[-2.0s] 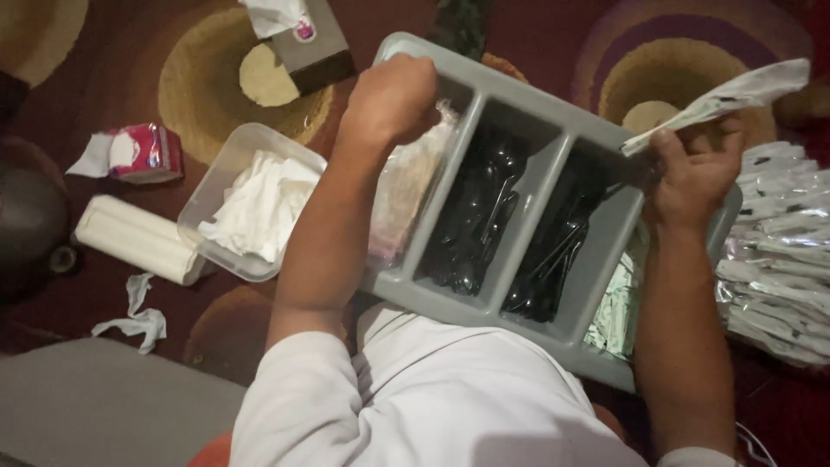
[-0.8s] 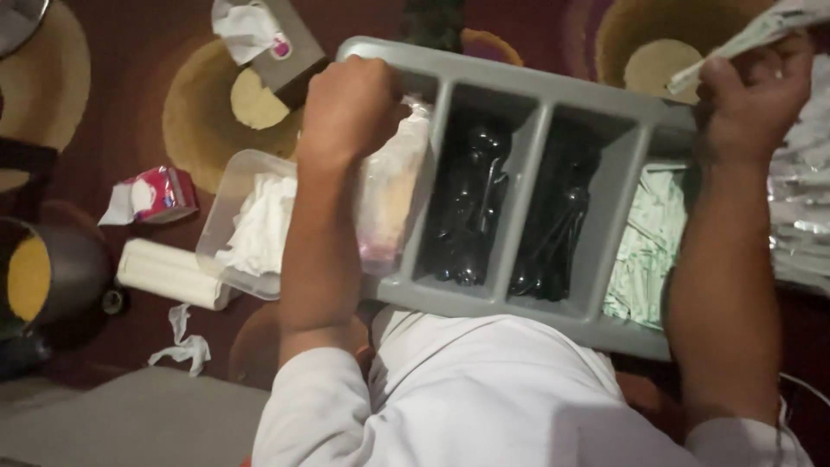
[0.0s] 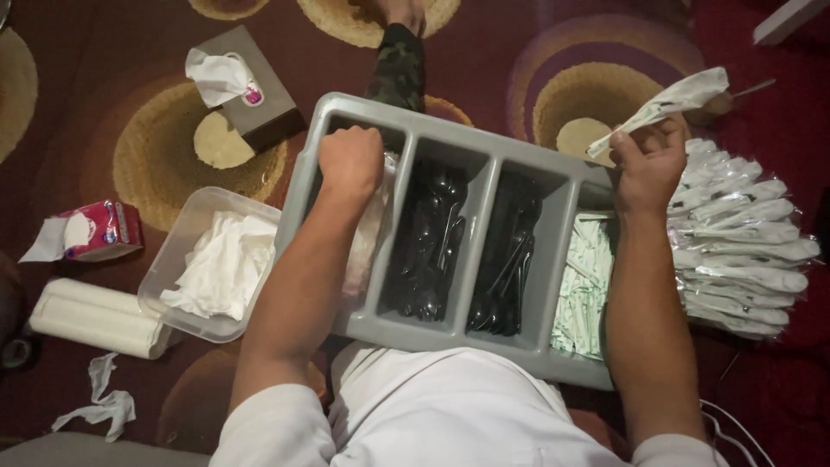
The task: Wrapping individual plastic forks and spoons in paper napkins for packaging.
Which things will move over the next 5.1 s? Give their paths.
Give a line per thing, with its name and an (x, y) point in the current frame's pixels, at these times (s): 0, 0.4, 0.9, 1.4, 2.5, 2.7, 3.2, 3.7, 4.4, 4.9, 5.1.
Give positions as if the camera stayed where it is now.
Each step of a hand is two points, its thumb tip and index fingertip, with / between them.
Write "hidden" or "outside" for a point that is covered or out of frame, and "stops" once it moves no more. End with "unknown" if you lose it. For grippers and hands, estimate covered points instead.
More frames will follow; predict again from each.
napkin-wrapped cutlery bundle: (661, 106) (657, 106) (657, 108) (654, 109) (529, 172) (530, 167) (577, 131) (570, 135) (541, 151) (547, 147) (533, 156)
clear plastic sleeve: hidden hidden hidden hidden (467, 124) (492, 173) (515, 156) (508, 168) (497, 183) (483, 142) (454, 108)
left hand: (367, 150)/(363, 157) (368, 148)/(363, 153) (358, 144)/(356, 148) (348, 140)/(352, 139) (460, 123)/(463, 111) (494, 156)/(492, 146) (511, 187)/(513, 187) (497, 173)/(486, 142) (487, 200)/(486, 200) (475, 159)/(472, 154) (465, 132)/(460, 129)
right hand: (619, 142)/(655, 116) (615, 139)/(649, 114) (613, 142)/(647, 117) (612, 146)/(647, 110) (502, 229)/(512, 198) (507, 225)/(523, 183) (555, 168)/(565, 141) (532, 184)/(549, 150) (508, 200)/(523, 166) (513, 197)/(525, 162) (504, 206)/(516, 176)

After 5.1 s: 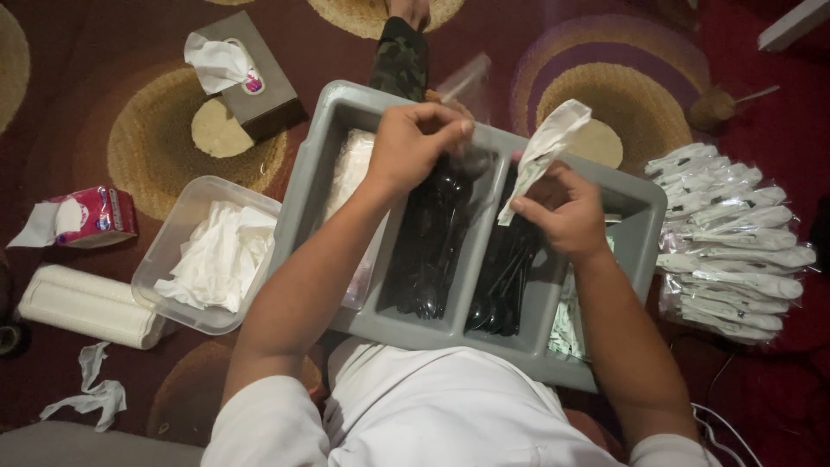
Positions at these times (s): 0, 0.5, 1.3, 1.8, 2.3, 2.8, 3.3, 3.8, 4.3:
napkin-wrapped cutlery bundle: (541, 156) (500, 177) (483, 188) (481, 189) (480, 188) (482, 188) (484, 188) (488, 186) (493, 178)
clear plastic sleeve: (463, 104) (447, 91) (437, 78) (444, 78) (474, 103) (480, 105) (491, 118) (485, 97) (496, 117)
left hand: (473, 129)/(468, 125) (457, 109)/(457, 108) (460, 107)/(461, 106) (464, 107)/(464, 103) (476, 123)/(474, 107) (477, 133)/(476, 119) (481, 151)/(487, 136) (480, 174)/(481, 161) (490, 198)/(483, 189)
right hand: (509, 205)/(523, 176) (483, 226)/(490, 199) (474, 238)/(478, 215) (477, 238)/(477, 214) (477, 239)/(475, 213) (476, 239)/(476, 213) (481, 238)/(479, 212) (483, 233)/(488, 189) (490, 231)/(510, 152)

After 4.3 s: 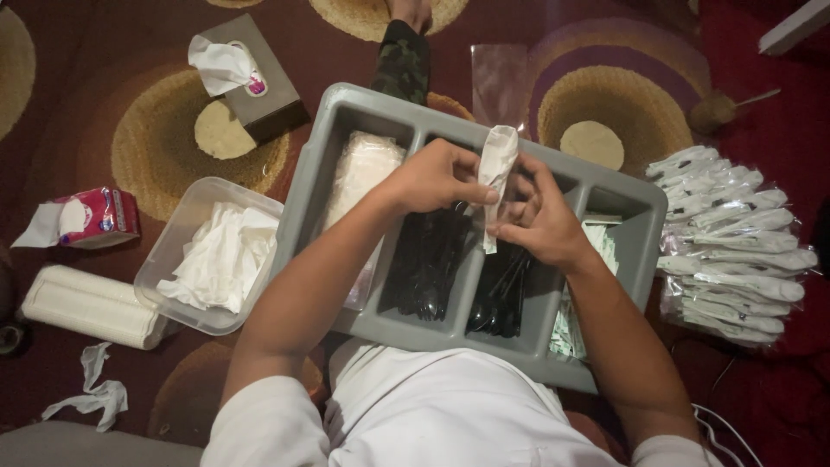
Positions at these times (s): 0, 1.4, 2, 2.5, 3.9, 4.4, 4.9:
napkin-wrapped cutlery bundle: (495, 180) (482, 121) (485, 119) (484, 117) (517, 204) (509, 224) (500, 216)
clear plastic sleeve: (498, 119) (476, 109) (480, 110) (483, 119) (504, 221) (497, 235) (489, 228)
left hand: (492, 200)/(485, 191) (492, 166)/(479, 162) (497, 156)/(481, 156) (503, 164)/(487, 165) (489, 249)/(481, 243) (476, 257)/(468, 252) (466, 249)/(458, 243)
right hand: (492, 233)/(513, 154) (506, 195)/(504, 196) (506, 194)/(502, 198) (508, 193)/(506, 199) (577, 156)/(561, 145) (550, 176)/(548, 181) (551, 185)/(548, 184)

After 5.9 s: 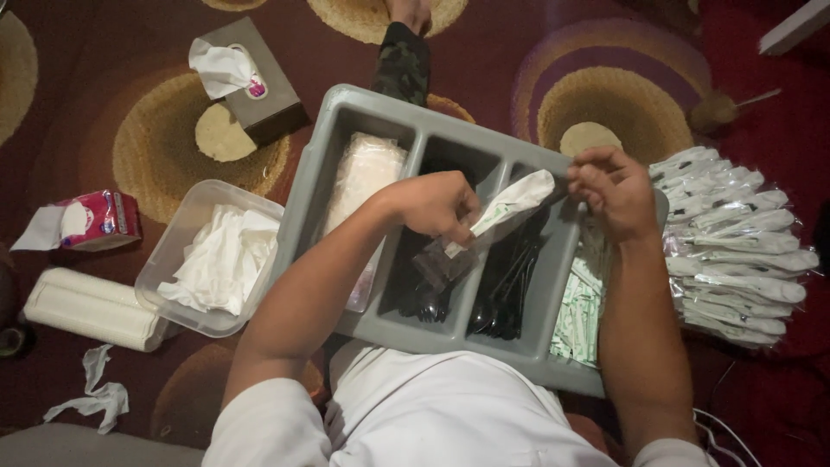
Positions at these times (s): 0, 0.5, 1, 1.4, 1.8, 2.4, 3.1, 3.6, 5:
napkin-wrapped cutlery bundle: (503, 209) (504, 206) (508, 156) (518, 163) (555, 141) (807, 146) hidden hidden hidden
clear plastic sleeve: (490, 221) (491, 217) (501, 173) (507, 180) (549, 147) (800, 149) hidden hidden hidden
gray four-compartment cutlery tray: (472, 240) (472, 240) (472, 240) (472, 240) (472, 240) (497, 242) (507, 243) (491, 244) (475, 230)
left hand: (466, 240)/(461, 237) (467, 234)/(462, 235) (495, 206)/(485, 207) (490, 215)/(482, 216) (492, 197)/(492, 189) (476, 165)/(484, 114) (495, 172)/(505, 121) (479, 185)/(488, 140) (184, 191)/(195, 203)
right hand: (584, 171)/(584, 159) (595, 165)/(600, 156) (548, 228)/(524, 167) (542, 203)/(518, 159) (582, 157)/(570, 130) (753, 164)/(773, 151) (729, 167)/(754, 141) (535, 173)/(543, 162) (533, 148)/(548, 132)

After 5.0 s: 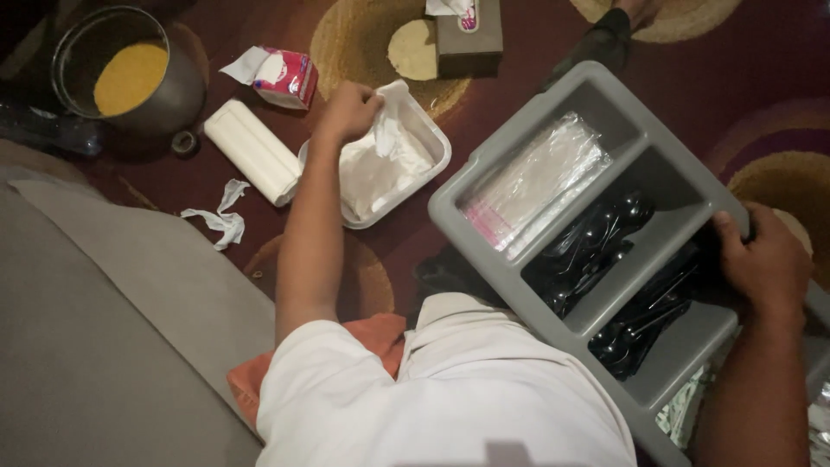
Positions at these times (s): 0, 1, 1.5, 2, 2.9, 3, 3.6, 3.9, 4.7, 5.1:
gray four-compartment cutlery tray: (629, 266) (670, 255) stops
white paper napkin: (388, 117) (724, 215) (718, 242) (703, 257) (765, 230) (770, 225) (749, 205) (772, 209) (680, 278) (715, 265)
left hand: (376, 102)/(376, 116) (739, 215)/(709, 223) (722, 231)/(706, 233) (712, 225)/(700, 226) (705, 185)/(722, 172) (713, 162)/(720, 163) (697, 131)/(709, 135) (740, 130)/(744, 139) (734, 240)/(734, 252) (750, 205)/(753, 183)
right hand: (727, 217)/(749, 209) (812, 283)/outside (737, 241)/(747, 231) (716, 246)/(745, 226) outside outside outside outside (658, 281)/(669, 259) (716, 268)/(741, 236)

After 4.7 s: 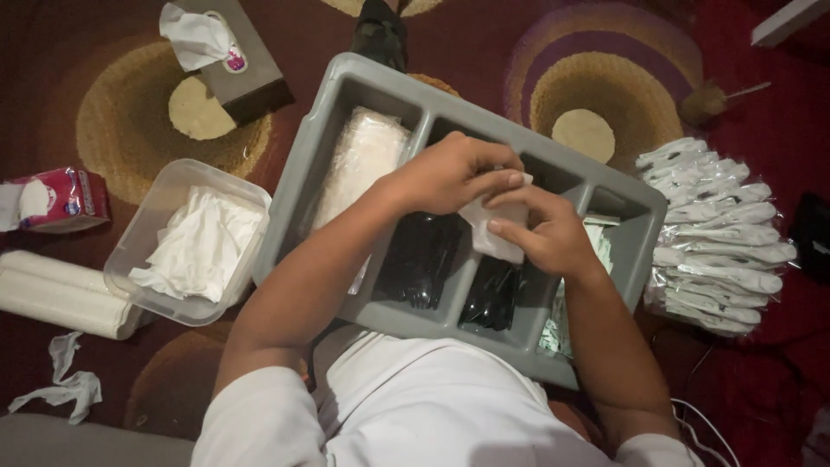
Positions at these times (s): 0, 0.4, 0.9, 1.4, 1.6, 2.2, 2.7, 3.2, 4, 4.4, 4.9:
white paper napkin: (498, 221) (520, 195) (552, 166) (567, 165) (584, 157) (611, 148) (583, 154) (580, 152) (596, 138) (597, 147) (565, 165)
black plastic fork: hidden hidden hidden hidden hidden hidden hidden hidden (544, 173) (555, 183) (541, 197)
left hand: (513, 174)/(522, 181) (510, 137)/(511, 113) (503, 175)/(511, 167) (504, 169)/(513, 166) (498, 171)/(509, 171) (453, 202)/(446, 193) (457, 191)/(450, 191) (456, 187)/(454, 191) (534, 194)/(534, 174) (545, 211)/(533, 185) (545, 213)/(538, 173)
right hand: (488, 227)/(489, 204) (526, 194)/(533, 157) (556, 158)/(597, 113) (591, 143)/(650, 101) (617, 146)/(670, 97) (626, 154)/(685, 93) (603, 155)/(653, 96) (586, 146)/(646, 100) (596, 166)/(640, 103) (583, 173)/(648, 113) (567, 178)/(633, 113)

